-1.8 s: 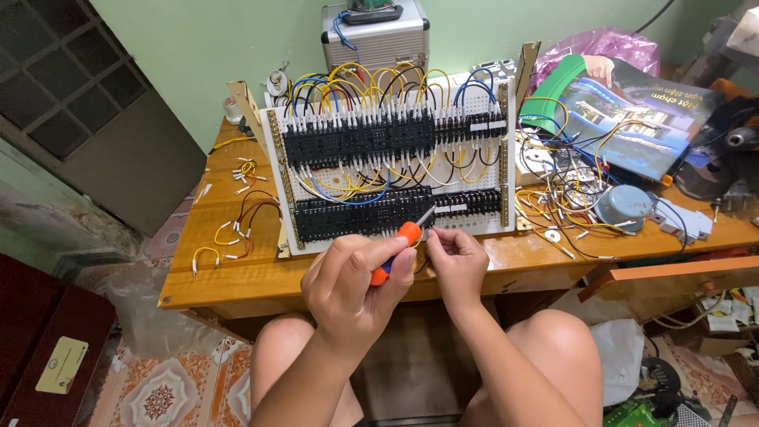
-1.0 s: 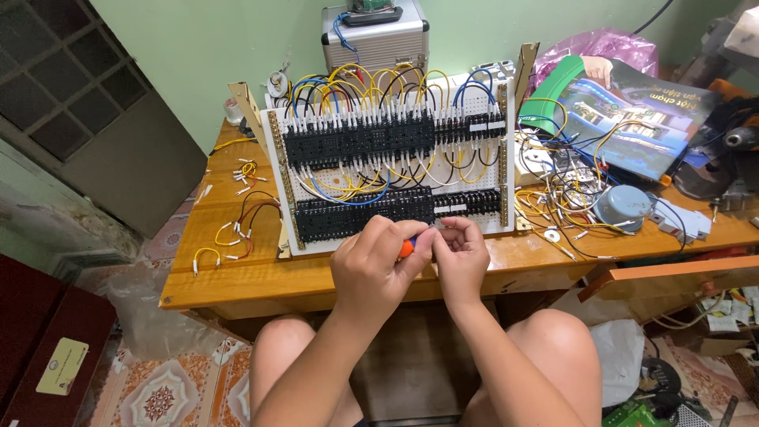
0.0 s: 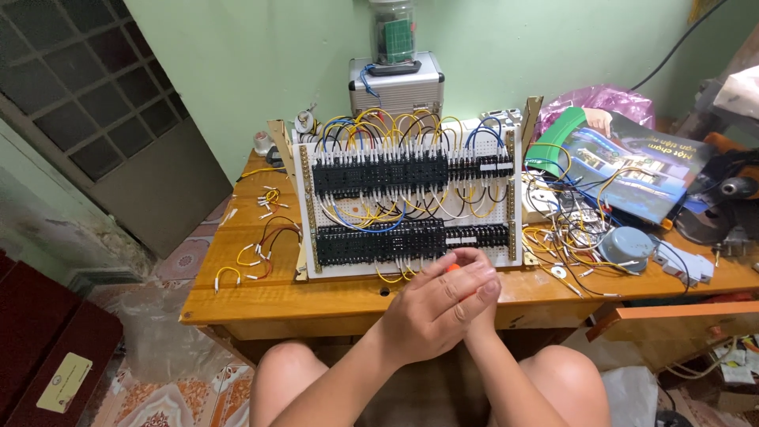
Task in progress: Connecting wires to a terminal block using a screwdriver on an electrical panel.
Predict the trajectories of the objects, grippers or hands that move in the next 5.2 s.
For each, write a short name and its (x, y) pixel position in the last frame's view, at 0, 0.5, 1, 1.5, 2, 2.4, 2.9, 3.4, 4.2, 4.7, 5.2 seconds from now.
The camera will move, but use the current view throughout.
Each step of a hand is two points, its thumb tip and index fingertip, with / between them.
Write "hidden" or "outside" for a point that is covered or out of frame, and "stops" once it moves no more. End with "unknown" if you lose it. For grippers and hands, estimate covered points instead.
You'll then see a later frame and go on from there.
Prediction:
orange and blue screwdriver: (454, 269) (470, 300) (457, 279) (473, 284) (472, 288) (458, 280) (482, 275) (474, 278) (474, 287) (468, 276) (468, 274)
left hand: (471, 307)/(494, 290) (466, 358)/(459, 269) (468, 278)/(462, 194) (484, 283)/(491, 263) (480, 342)/(461, 244) (468, 301)/(421, 211) (490, 319)/(489, 245) (492, 294)/(518, 289) (493, 292)/(511, 291) (469, 289)/(499, 277) (471, 288)/(492, 278)
right hand: (457, 263)/(462, 254) (482, 302)/(480, 248) (452, 295)/(468, 287) (449, 276)/(475, 268) (507, 294)/(495, 228) (470, 299)/(448, 264) (473, 286)/(494, 277) (503, 246)/(491, 246) (458, 253)/(457, 248) (454, 261)/(457, 252) (453, 265)/(458, 256)

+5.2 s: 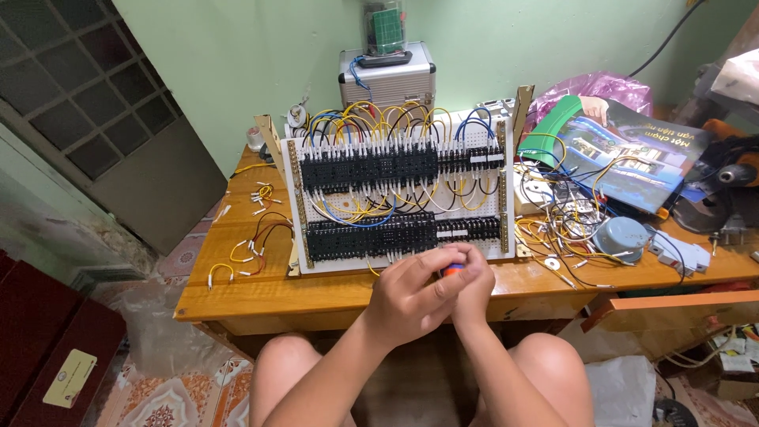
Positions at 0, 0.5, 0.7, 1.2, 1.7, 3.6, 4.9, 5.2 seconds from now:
orange and blue screwdriver: (453, 269) (446, 273) (444, 271) (446, 279) (460, 281) hidden (388, 258) (395, 263)
short white jumper wire: hidden hidden hidden hidden hidden (541, 223) (375, 305) (411, 293)
left hand: (457, 284)/(477, 274) (457, 287)/(483, 268) (466, 294)/(479, 271) (439, 283)/(476, 287) (474, 303)/(494, 295) (417, 380)/(403, 383) (415, 250)/(416, 243) (417, 256)/(407, 238)
right hand: (445, 259)/(449, 250) (438, 257)/(443, 251) (442, 258)/(441, 256) (439, 257)/(436, 254) (446, 260)/(439, 254) (550, 228)/(551, 227) (419, 267)/(425, 253) (423, 267)/(421, 264)

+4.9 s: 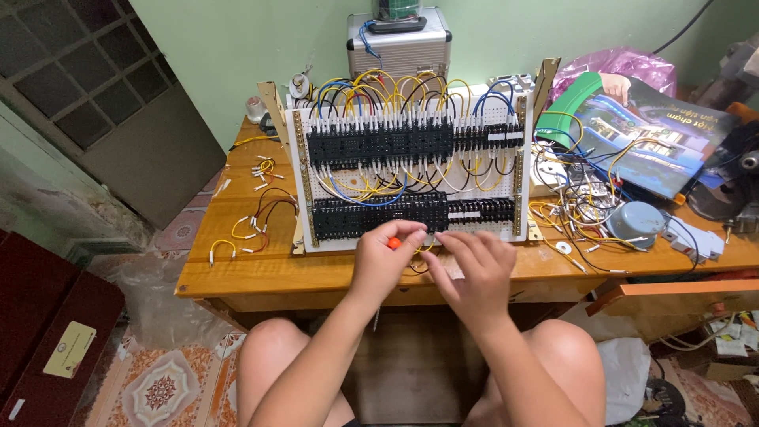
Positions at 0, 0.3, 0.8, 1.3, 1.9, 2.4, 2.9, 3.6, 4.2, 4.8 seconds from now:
orange and blue screwdriver: (396, 243) (404, 249) (374, 244) (407, 263) (468, 269) (440, 263) (440, 258) (452, 268) (404, 253) (414, 259)
short white jumper wire: (382, 291) (419, 279) (478, 262) (479, 257) (483, 257) (485, 257) (482, 255) (487, 266) (492, 277) (494, 275)
left hand: (424, 235)/(425, 228) (428, 242)/(417, 223) (380, 245)/(367, 204) (424, 247)/(432, 238) (484, 290)/(523, 288) (457, 283)/(472, 250) (454, 261)/(437, 242) (456, 264)/(452, 229) (420, 245)/(402, 244) (429, 249)/(414, 250)
right hand: (430, 254)/(437, 239) (432, 253)/(431, 250) (435, 252)/(436, 260) (437, 251)/(438, 260) (459, 246)/(458, 258) (443, 258)/(440, 261) (440, 255)/(441, 267) (440, 252)/(443, 265) (431, 249)/(434, 254) (431, 249)/(433, 253)

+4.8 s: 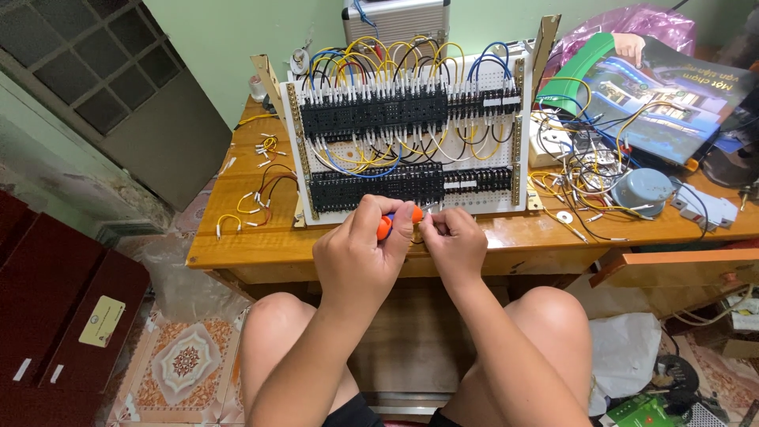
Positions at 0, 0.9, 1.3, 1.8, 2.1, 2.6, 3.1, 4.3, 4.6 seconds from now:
orange and blue screwdriver: (397, 221) (400, 219) (407, 218) (443, 244) (432, 231) (431, 227) (438, 227) (427, 222) (425, 223)
left hand: (411, 210)/(398, 213) (423, 206)/(405, 208) (427, 211)/(412, 210) (452, 245)/(455, 231) (453, 252)/(462, 233) (446, 238)/(460, 227) (442, 241)/(467, 227) (436, 238)/(454, 228) (436, 241)/(454, 222)

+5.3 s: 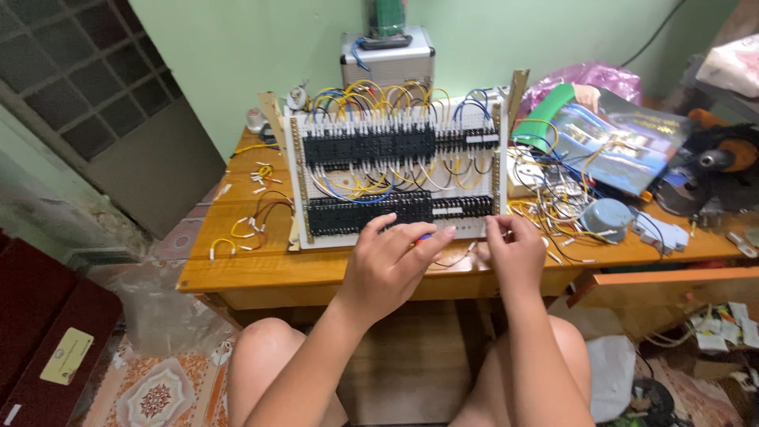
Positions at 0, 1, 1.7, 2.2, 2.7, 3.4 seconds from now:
orange and blue screwdriver: (425, 237) (469, 234) hidden hidden (474, 223) (475, 231)
left hand: (436, 254)/(450, 232) (479, 246)/(499, 227) (498, 230)/(510, 203) (506, 234)/(495, 194) (494, 234)/(497, 216) (478, 236)/(504, 197)
right hand: (485, 223)/(488, 226) (468, 228)/(464, 227) (457, 230)/(460, 225) (462, 231)/(463, 229) (467, 232)/(467, 234) (462, 230)/(465, 227)

